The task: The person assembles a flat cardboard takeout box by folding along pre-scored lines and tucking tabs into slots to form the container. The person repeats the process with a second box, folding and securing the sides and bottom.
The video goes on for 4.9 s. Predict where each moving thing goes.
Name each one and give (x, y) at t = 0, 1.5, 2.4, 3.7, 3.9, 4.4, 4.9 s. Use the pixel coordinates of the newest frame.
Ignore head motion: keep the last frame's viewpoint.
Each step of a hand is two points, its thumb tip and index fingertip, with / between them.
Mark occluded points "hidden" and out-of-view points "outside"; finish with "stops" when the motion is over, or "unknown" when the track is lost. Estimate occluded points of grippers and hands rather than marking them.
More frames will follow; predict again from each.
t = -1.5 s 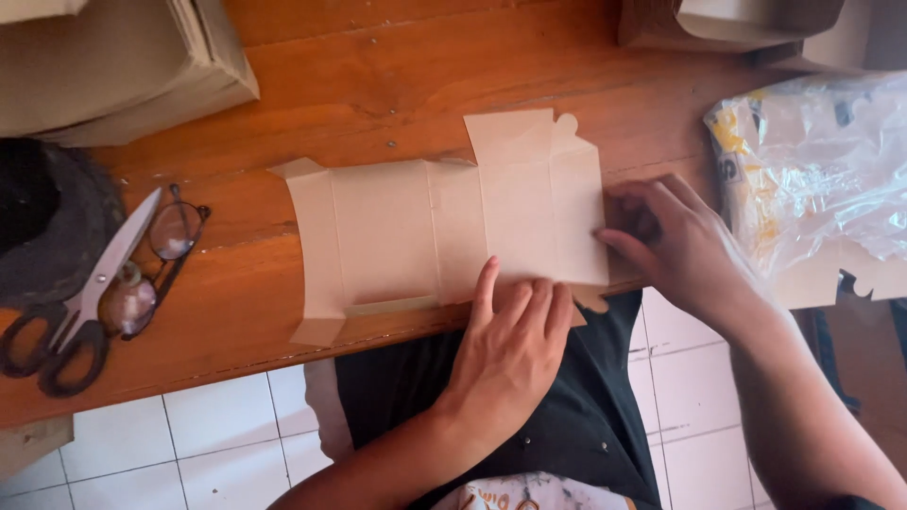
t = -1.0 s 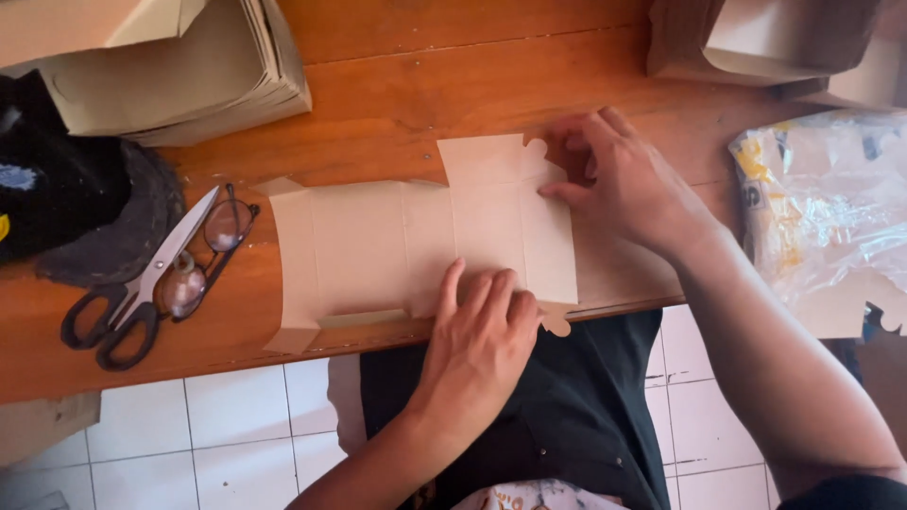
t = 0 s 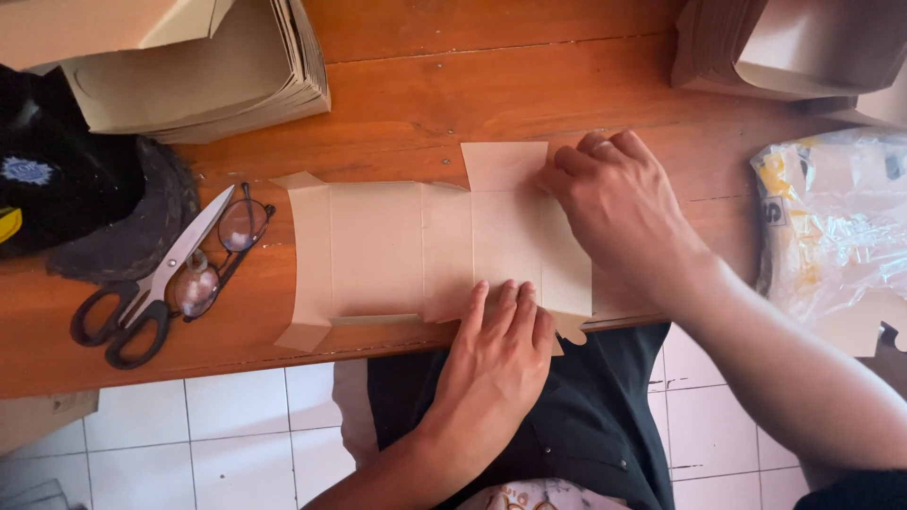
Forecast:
brown cardboard takeout box blank: (448, 252) (453, 239) (471, 212) (547, 162) (523, 155) (515, 161) (518, 164)
left hand: (533, 340)/(536, 318) (536, 340)/(541, 310) (587, 324)/(536, 310) (494, 308)/(491, 269) (466, 310)/(507, 275) (420, 289)/(467, 262) (446, 283)/(464, 257)
right hand: (568, 188)/(560, 192) (533, 187)/(544, 189) (564, 257)/(550, 200) (596, 275)/(583, 234) (564, 314)/(582, 216) (570, 303)/(575, 238) (568, 299)/(586, 266)

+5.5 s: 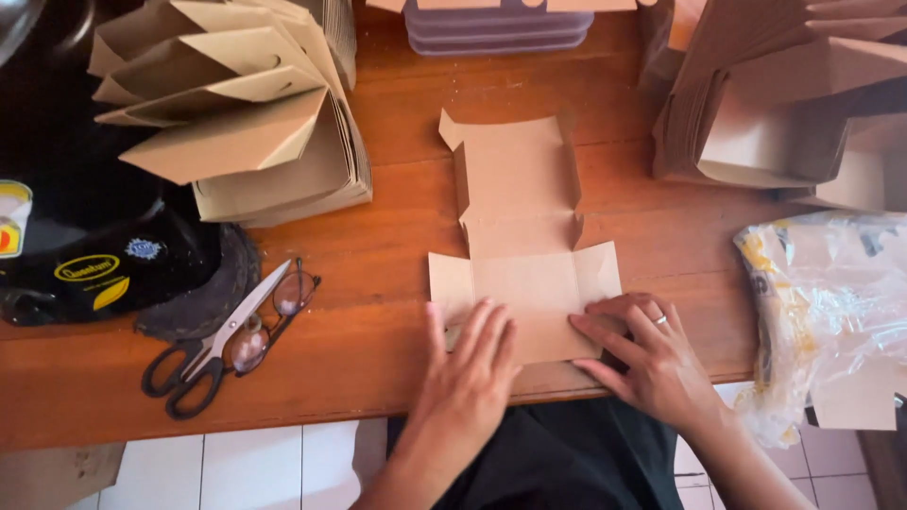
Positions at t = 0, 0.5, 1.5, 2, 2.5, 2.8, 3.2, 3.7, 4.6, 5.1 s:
brown cardboard takeout box blank: (522, 242) (520, 243) (522, 228) (522, 233) (519, 280) (514, 315) (514, 312) (514, 310) (506, 235) (513, 256)
left hand: (517, 369)/(514, 327) (477, 346)/(497, 314) (515, 300)/(484, 266) (478, 306)/(438, 276) (404, 356)/(454, 319) (439, 370)/(458, 361) (442, 368)/(449, 357) (409, 370)/(461, 345) (495, 300)/(399, 245) (466, 299)/(400, 252)
right hand: (574, 363)/(575, 318) (580, 359)/(577, 311) (560, 307)/(569, 266) (578, 306)/(621, 238) (602, 368)/(614, 370) (597, 360)/(563, 326) (635, 370)/(577, 334) (642, 378)/(578, 335) (552, 307)/(627, 242) (559, 328)/(575, 321)

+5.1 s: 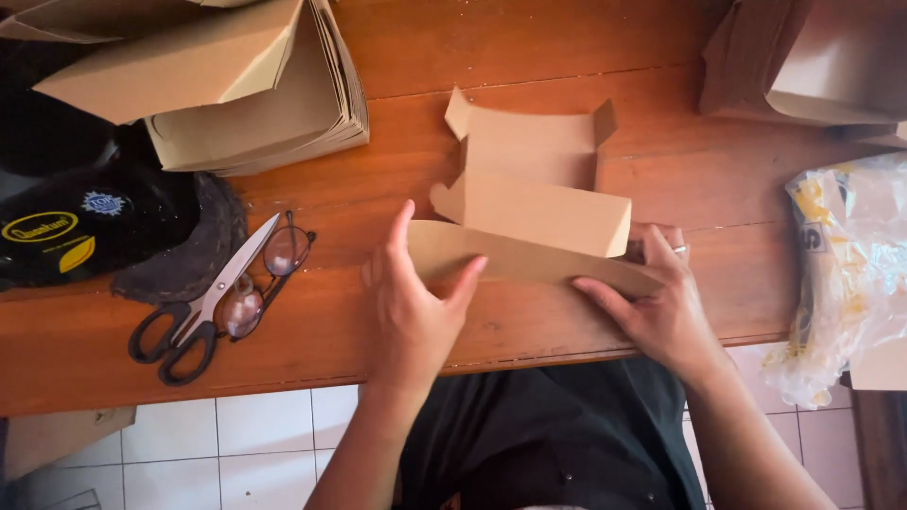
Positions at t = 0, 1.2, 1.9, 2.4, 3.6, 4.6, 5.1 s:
brown cardboard takeout box blank: (536, 210) (550, 178) (548, 172) (523, 184) (516, 237) (529, 290) (535, 337)
left hand: (484, 259)/(409, 206) (496, 229)/(468, 182) (497, 228)/(417, 157) (527, 247)/(496, 185) (401, 286)/(438, 284) (469, 256)/(435, 213) (450, 282)/(456, 271)
right hand: (581, 288)/(599, 281) (563, 257)/(655, 172) (564, 249)/(645, 170) (558, 256)/(614, 189) (627, 288)/(636, 277) (572, 252)/(607, 246) (577, 271)/(585, 260)

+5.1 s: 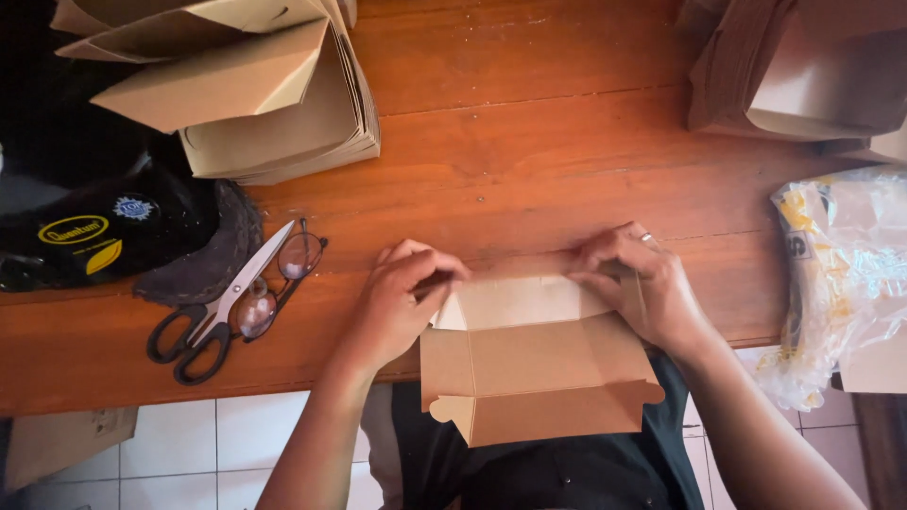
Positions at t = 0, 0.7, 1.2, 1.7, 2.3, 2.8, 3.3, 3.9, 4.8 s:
brown cardboard takeout box blank: (536, 340) (537, 345) (541, 343) (535, 341) (542, 336) (526, 349) (528, 350) (522, 373) (522, 361)
left hand: (455, 287)/(461, 276) (438, 341)/(488, 285) (441, 354)/(474, 309) (524, 321)/(523, 274) (473, 372)/(509, 330) (459, 242)/(447, 224) (477, 241)/(498, 185) (510, 299)/(520, 270) (469, 291)/(435, 244)
right hand: (576, 277)/(583, 267) (632, 337)/(571, 268) (647, 343)/(592, 273) (560, 309)/(550, 269) (589, 378)/(577, 294) (580, 245)/(588, 185) (560, 231)/(565, 202) (544, 294)/(553, 274) (578, 281)/(616, 223)

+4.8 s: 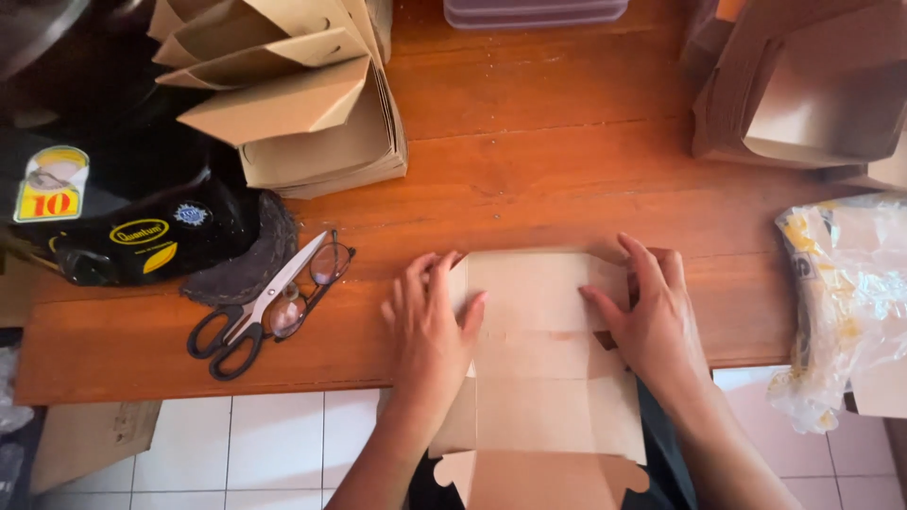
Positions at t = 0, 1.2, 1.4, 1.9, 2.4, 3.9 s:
brown cardboard takeout box blank: (533, 368) (532, 247) (524, 245) (543, 225) (536, 227) (497, 271)
left hand: (483, 300)/(453, 254) (590, 372)/(554, 297) (552, 340)/(539, 298) (552, 331)/(551, 303) (531, 320)/(535, 296) (530, 303)/(536, 295)
right hand: (588, 294)/(623, 240) (662, 217)/(667, 205) (650, 220)/(659, 210) (679, 209)/(691, 193) (553, 307)/(587, 255) (574, 320)/(552, 307)

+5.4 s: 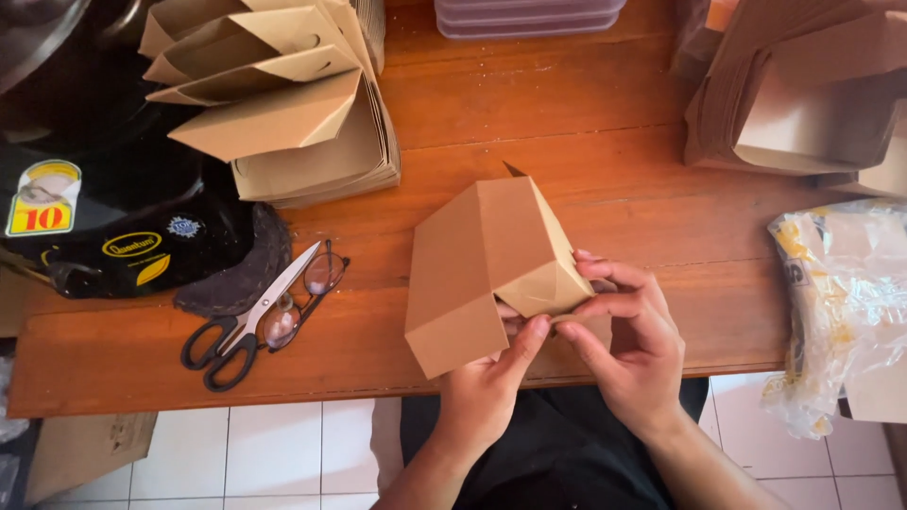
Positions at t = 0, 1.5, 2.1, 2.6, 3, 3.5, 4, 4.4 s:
brown cardboard takeout box blank: (496, 272) (483, 282) (588, 353) (586, 375) (573, 369) stops
left hand: (541, 324)/(541, 312) (548, 325)/(551, 302) (527, 334)/(562, 299) (592, 305)/(565, 296) (550, 299)/(545, 317) (592, 352)/(603, 331) (582, 348)/(581, 327) (583, 345)/(589, 314)
right hand: (564, 325)/(577, 315) (580, 315)/(578, 305) (656, 330)/(618, 258) (615, 330)/(589, 272) (612, 317)/(595, 294) (626, 352)/(632, 333) (613, 339)/(642, 340) (620, 327)/(627, 311)

